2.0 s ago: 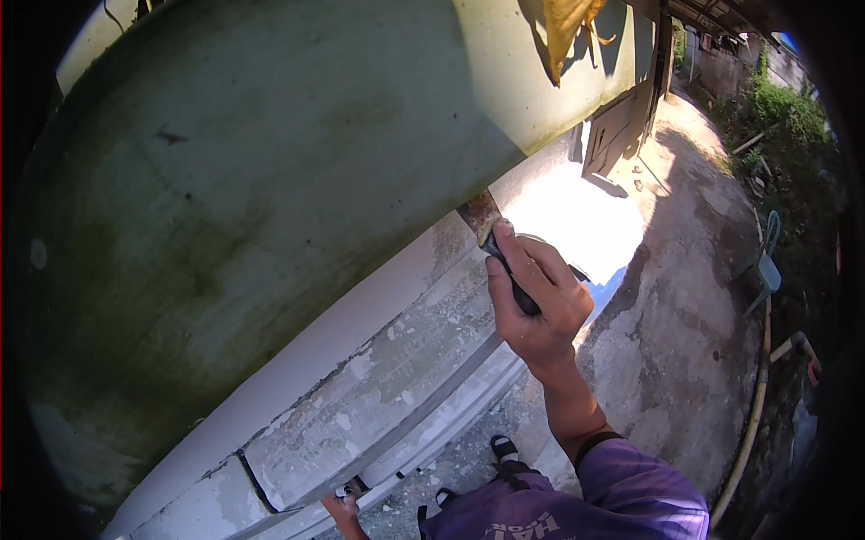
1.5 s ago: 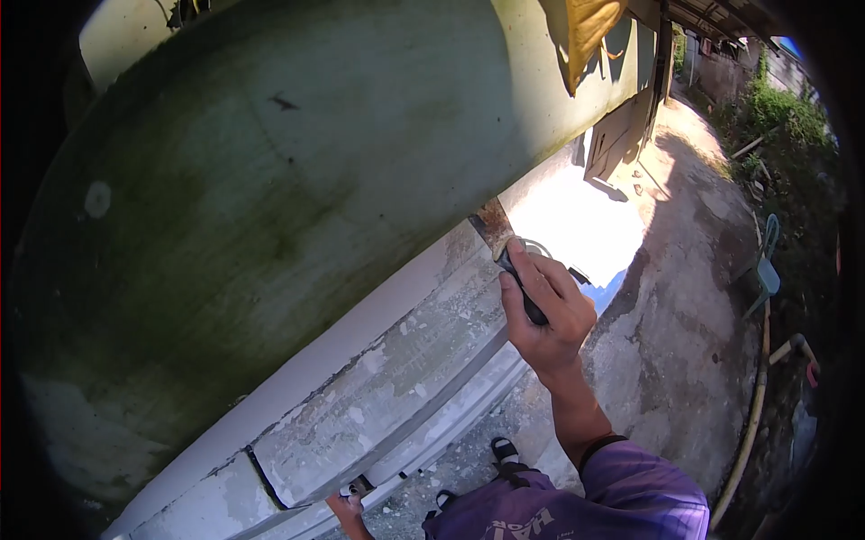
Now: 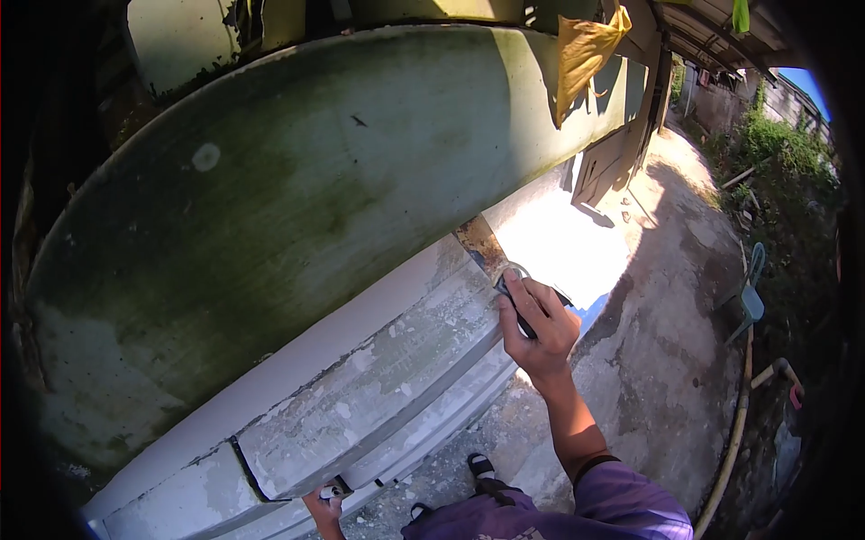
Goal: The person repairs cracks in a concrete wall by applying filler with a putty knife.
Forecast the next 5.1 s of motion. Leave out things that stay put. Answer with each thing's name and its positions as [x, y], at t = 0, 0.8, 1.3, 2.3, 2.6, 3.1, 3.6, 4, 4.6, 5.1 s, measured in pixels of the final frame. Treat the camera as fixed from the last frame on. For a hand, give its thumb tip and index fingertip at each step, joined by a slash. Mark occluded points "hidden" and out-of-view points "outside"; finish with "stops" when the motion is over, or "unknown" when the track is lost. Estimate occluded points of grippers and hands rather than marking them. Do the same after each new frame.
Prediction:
rusty putty knife with black and yellow handle: [497, 271] [503, 266] [500, 270] [489, 371] [508, 427] [509, 461] [450, 400] [604, 255] [615, 259] [623, 258]
left hand: [336, 494]/[329, 487] [342, 480]/[311, 474] [333, 472]/[304, 470] [335, 474]/[328, 479] [341, 480]/[334, 485] stops
right hand: [503, 298]/[507, 274] [512, 296]/[513, 267] [511, 297]/[516, 271] [484, 409]/[503, 373] [505, 452]/[514, 426] [503, 485]/[515, 461] [470, 424]/[465, 402] [606, 273]/[614, 259] [610, 275]/[619, 262] [625, 275]/[636, 267]

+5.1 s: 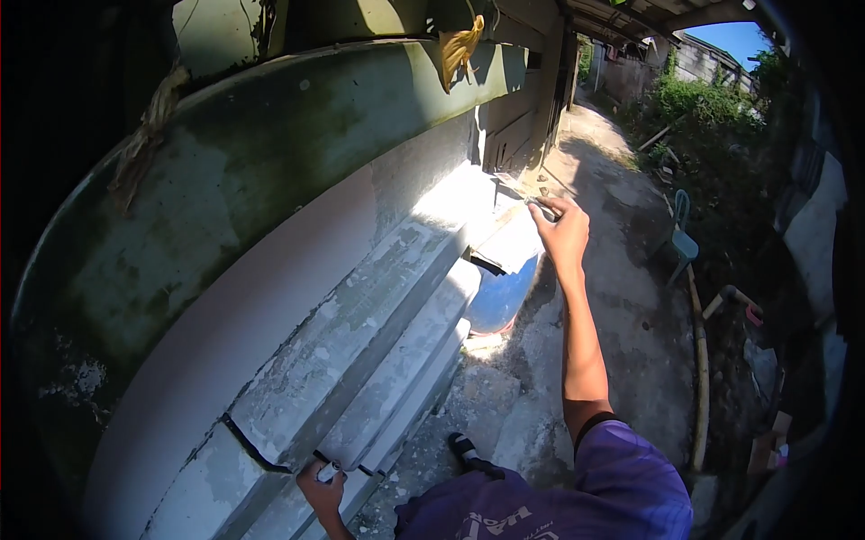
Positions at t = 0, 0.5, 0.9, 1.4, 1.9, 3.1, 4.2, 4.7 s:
rusty putty knife with black and yellow handle: [527, 197] [478, 196] [449, 188] [460, 166] [463, 163] [481, 175] [439, 291] [433, 241]
right hand: [532, 209]/[540, 202] [494, 202]/[490, 204] [470, 180]/[468, 179] [491, 140]/[499, 148] [501, 141]/[503, 149] [527, 161]/[533, 166] [452, 317]/[456, 294] [446, 266]/[448, 239]

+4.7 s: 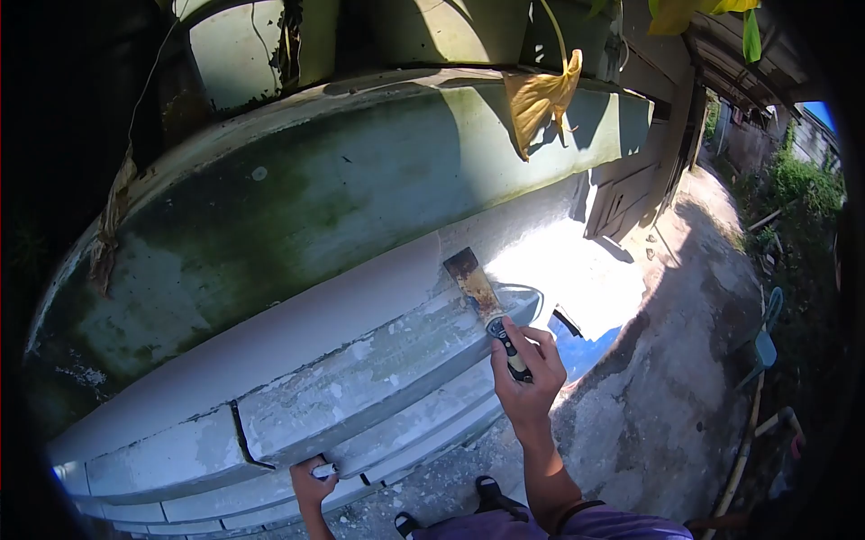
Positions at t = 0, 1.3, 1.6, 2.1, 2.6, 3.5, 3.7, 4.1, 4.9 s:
rusty putty knife with black and yellow handle: [491, 315] [504, 263] [505, 265] [513, 272] [526, 267] [519, 252] [535, 255] [546, 245] [528, 280]
right hand: [497, 345]/[507, 319] [513, 289]/[529, 281] [515, 286]/[530, 280] [520, 287]/[538, 282] [531, 279]/[551, 266] [539, 259]/[556, 247] [538, 263]/[559, 253] [546, 258]/[567, 245] [537, 290]/[561, 270]

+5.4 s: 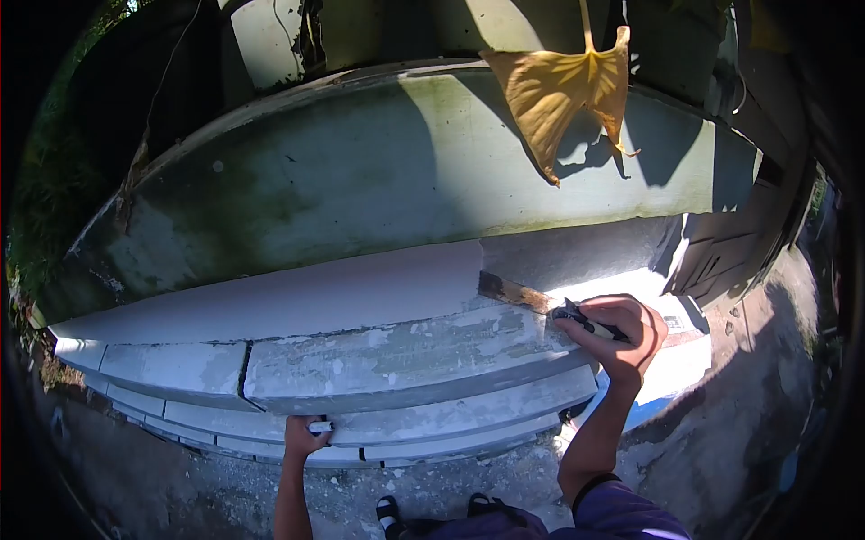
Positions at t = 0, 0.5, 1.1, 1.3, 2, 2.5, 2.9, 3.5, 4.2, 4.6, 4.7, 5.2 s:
rusty putty knife with black and yellow handle: [554, 306] [524, 435] [367, 502] [373, 506] [506, 334] [517, 322] [529, 315] [538, 271] [536, 359] [515, 350] [491, 344] [526, 327]
small silver metal tool: [320, 427] [321, 428] [325, 522] [322, 520] [247, 462] [260, 436] stops
left hand: [328, 433]/[321, 423] [330, 432]/[322, 428] [337, 519]/[336, 517] [331, 519]/[329, 516] [254, 450]/[255, 432] [265, 419]/[257, 383] stops
right hand: [562, 327]/[588, 315] [510, 470]/[534, 441] [365, 527]/[370, 519] [358, 532]/[379, 516] [498, 361]/[526, 325] [509, 347]/[535, 310] [524, 335]/[542, 309] [531, 298]/[559, 270] [537, 391]/[565, 379] [574, 355]/[606, 335] [568, 354]/[596, 328] [581, 343]/[622, 329]

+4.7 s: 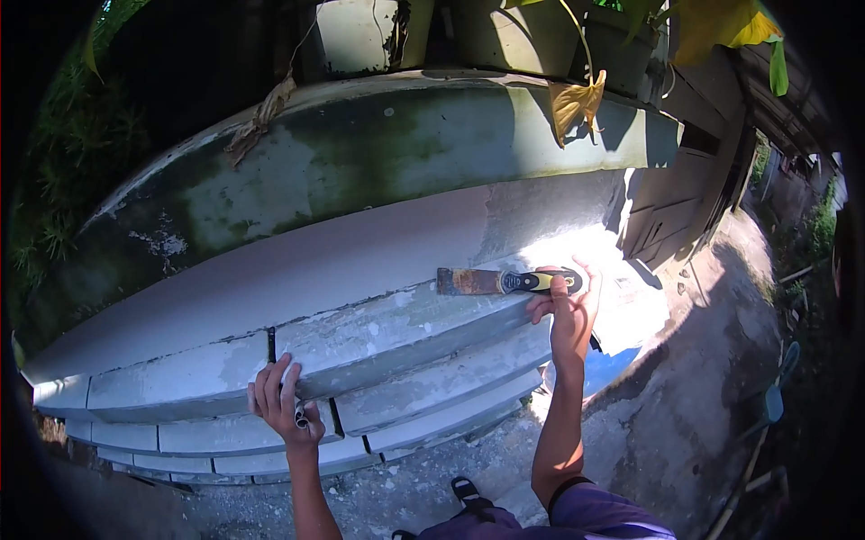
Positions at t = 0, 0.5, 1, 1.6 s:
rusty putty knife with black and yellow handle: [504, 282] [526, 267] [544, 262] [564, 253]
right hand: [567, 273]/[579, 258] [573, 267]/[597, 257] [571, 254]/[602, 259] [587, 249]/[610, 259]

